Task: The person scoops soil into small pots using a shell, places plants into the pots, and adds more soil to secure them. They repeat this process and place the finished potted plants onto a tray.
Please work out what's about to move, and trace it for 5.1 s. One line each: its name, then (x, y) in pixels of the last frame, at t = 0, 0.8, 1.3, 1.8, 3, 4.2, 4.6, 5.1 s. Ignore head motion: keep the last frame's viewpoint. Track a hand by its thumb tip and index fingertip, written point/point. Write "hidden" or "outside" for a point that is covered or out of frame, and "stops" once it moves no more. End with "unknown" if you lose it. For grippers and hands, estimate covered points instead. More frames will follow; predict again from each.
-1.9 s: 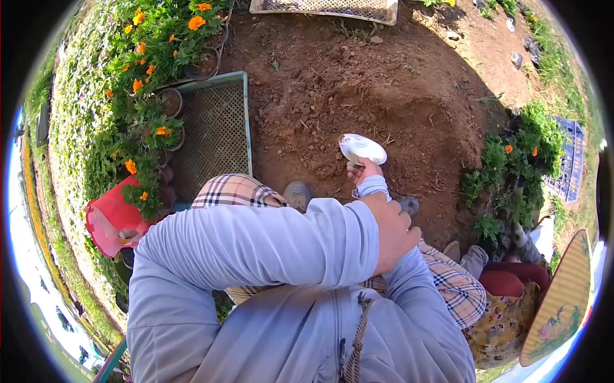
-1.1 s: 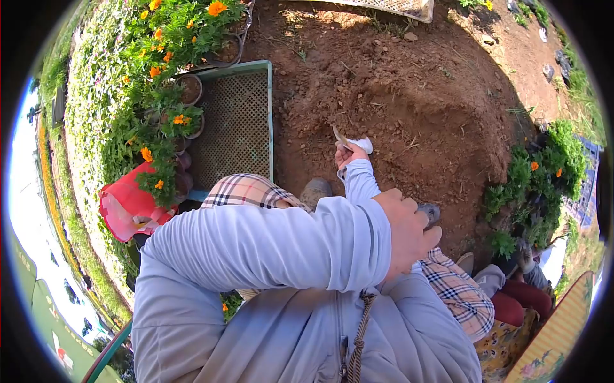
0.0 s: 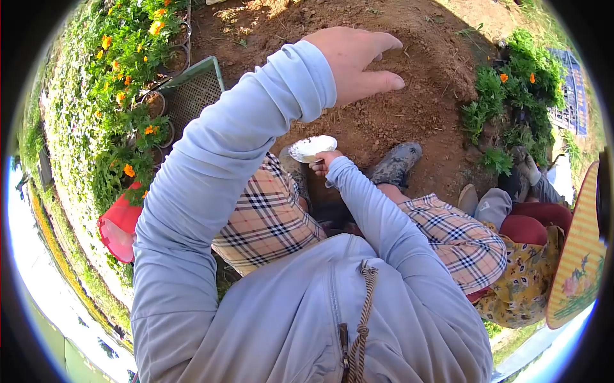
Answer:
white shell scoop: (313, 148) (355, 113) (350, 108) (375, 87) (440, 64) (320, 114) (364, 116) (346, 118)
left hand: (393, 80)/(392, 40) (381, 69)/(381, 35) (384, 66)/(379, 30) (370, 56)/(362, 24) (364, 52)/(359, 22) (369, 59)/(358, 23) stops
right hand: (317, 155)/(314, 158) (355, 117)/(352, 115) (351, 114)/(346, 113) (371, 89)/(367, 87) (440, 72)/(433, 71) (335, 114)/(328, 105) (378, 112)/(369, 108) (363, 115)/(350, 108)

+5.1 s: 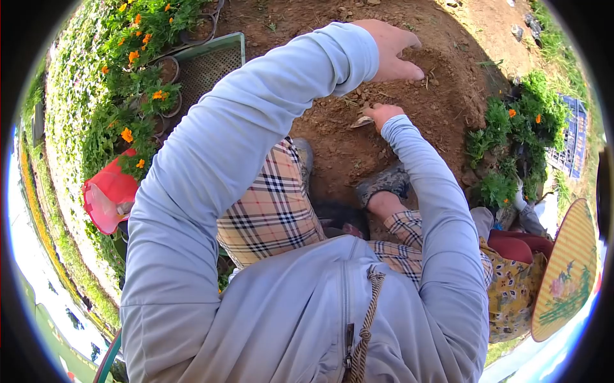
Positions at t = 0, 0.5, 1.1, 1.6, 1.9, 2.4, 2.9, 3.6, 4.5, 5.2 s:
white shell scoop: (363, 122) (365, 155) (348, 186) (401, 150) (370, 191) (369, 164) (395, 125) (421, 114) (385, 143) (414, 107)
left hand: (418, 73)/(411, 39) (427, 82)/(422, 46) (442, 87)/(437, 54) (432, 89)/(427, 59) (436, 88)/(431, 56) (432, 89)/(426, 59) stops
right hand: (380, 122)/(368, 113) (373, 156)/(372, 158) (357, 197)/(360, 191) (403, 151)/(400, 152) (382, 193)/(385, 192) (375, 172)/(374, 173) (398, 131)/(396, 131) (434, 115)/(429, 117) (389, 151)/(387, 150) (415, 118)/(412, 116)

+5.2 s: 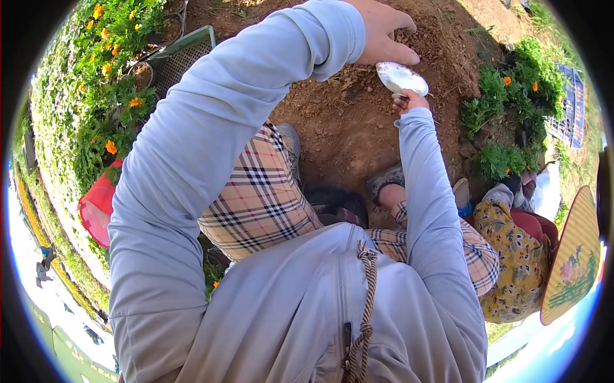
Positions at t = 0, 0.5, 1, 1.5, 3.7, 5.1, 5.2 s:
white shell scoop: (402, 79) (384, 103) (370, 121) (369, 105) (381, 122) (374, 81) (344, 79)
left hand: (412, 55)/(403, 24) (409, 57)/(401, 22) (413, 58)/(406, 27) (415, 56)/(406, 25) outside (295, 142)/(283, 119) (294, 141)/(284, 120)
right hand: (404, 90)/(402, 88) (396, 102)/(391, 103) (372, 129)/(371, 128) (374, 107)/(370, 107) (392, 127)/(390, 118) (372, 93)/(382, 84) (348, 91)/(356, 81)

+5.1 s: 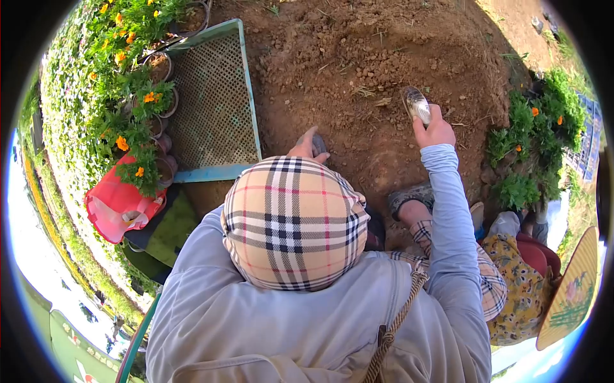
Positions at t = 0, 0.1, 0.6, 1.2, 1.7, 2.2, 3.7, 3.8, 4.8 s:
white shell scoop: (416, 104) (387, 99) (410, 89) (362, 70) (422, 109) (426, 118) (507, 149) (505, 157) (447, 169)
left hand: (324, 156)/(313, 130) (324, 155)/(314, 131) (321, 153)/(315, 133) (334, 95)/(336, 69) (327, 124)/(326, 110) (332, 168)/(325, 164) (516, 156)/(524, 136) (513, 167)/(521, 148) (472, 172)/(463, 154)
right hand: (413, 118)/(423, 109) (390, 113)/(399, 103) (407, 97)/(421, 91) (363, 81)/(375, 73) (418, 118)/(430, 112) (425, 132)/(435, 122) (512, 187)/(504, 169) (510, 183)/(494, 167) (460, 171)/(454, 157)

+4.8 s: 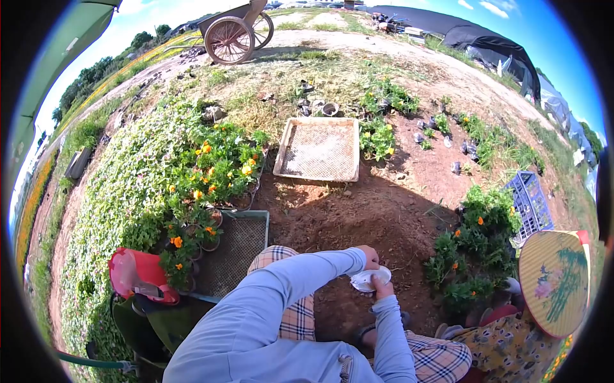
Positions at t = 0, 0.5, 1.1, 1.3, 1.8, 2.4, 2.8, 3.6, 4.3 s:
white shell scoop: (369, 279) (394, 273) (383, 272) (387, 272) (384, 272) (370, 304) (395, 296) (382, 279) (367, 273)
small pot with orange marigold: hidden hidden hidden hidden hidden (414, 293) (414, 293) (400, 272) (334, 246)
left hand: (377, 268)/(374, 265) (372, 258)/(365, 255) (370, 261)/(368, 256) (369, 267)/(365, 261) (367, 260)/(365, 258) (365, 251)/(361, 249) (369, 256)/(365, 252) (360, 257)/(346, 258) (325, 241)/(327, 241)
right hand: (375, 275)/(373, 273) (397, 274)/(396, 275) (389, 273)/(386, 273) (392, 274)/(389, 273) (387, 275)/(385, 273) (370, 308)/(373, 310) (398, 298)/(403, 300) (389, 281)/(389, 280) (371, 276)/(369, 277)

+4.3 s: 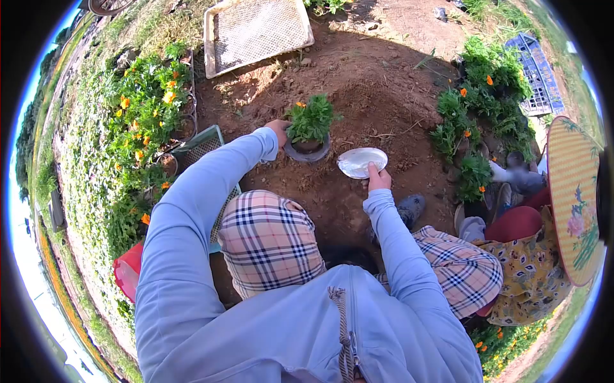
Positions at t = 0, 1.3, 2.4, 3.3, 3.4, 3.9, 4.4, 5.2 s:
white shell scoop: (362, 162) (322, 144) (363, 168) (377, 178) (393, 174) (392, 169) (314, 182) (377, 153)
small pot with orange marigold: (308, 139) (307, 143) (197, 204) (181, 211) stops
small pot with green seedling: hidden hidden (421, 172) (421, 172) (421, 172) (411, 153) (292, 163) (293, 158)
left hand: (294, 135)/(298, 132) (303, 158)/(299, 149) (201, 215)/(207, 211) (218, 206)/(227, 205) (243, 200)/(250, 200) (308, 179)/(315, 183) (293, 172)/(291, 174) (294, 157)/(291, 152)
right hand: (369, 166)/(366, 166) (326, 151)/(326, 142) (367, 176)/(366, 177) (385, 179)/(389, 182) (396, 176)/(404, 179) (397, 171)/(397, 171) (324, 180)/(323, 179) (378, 158)/(376, 158)

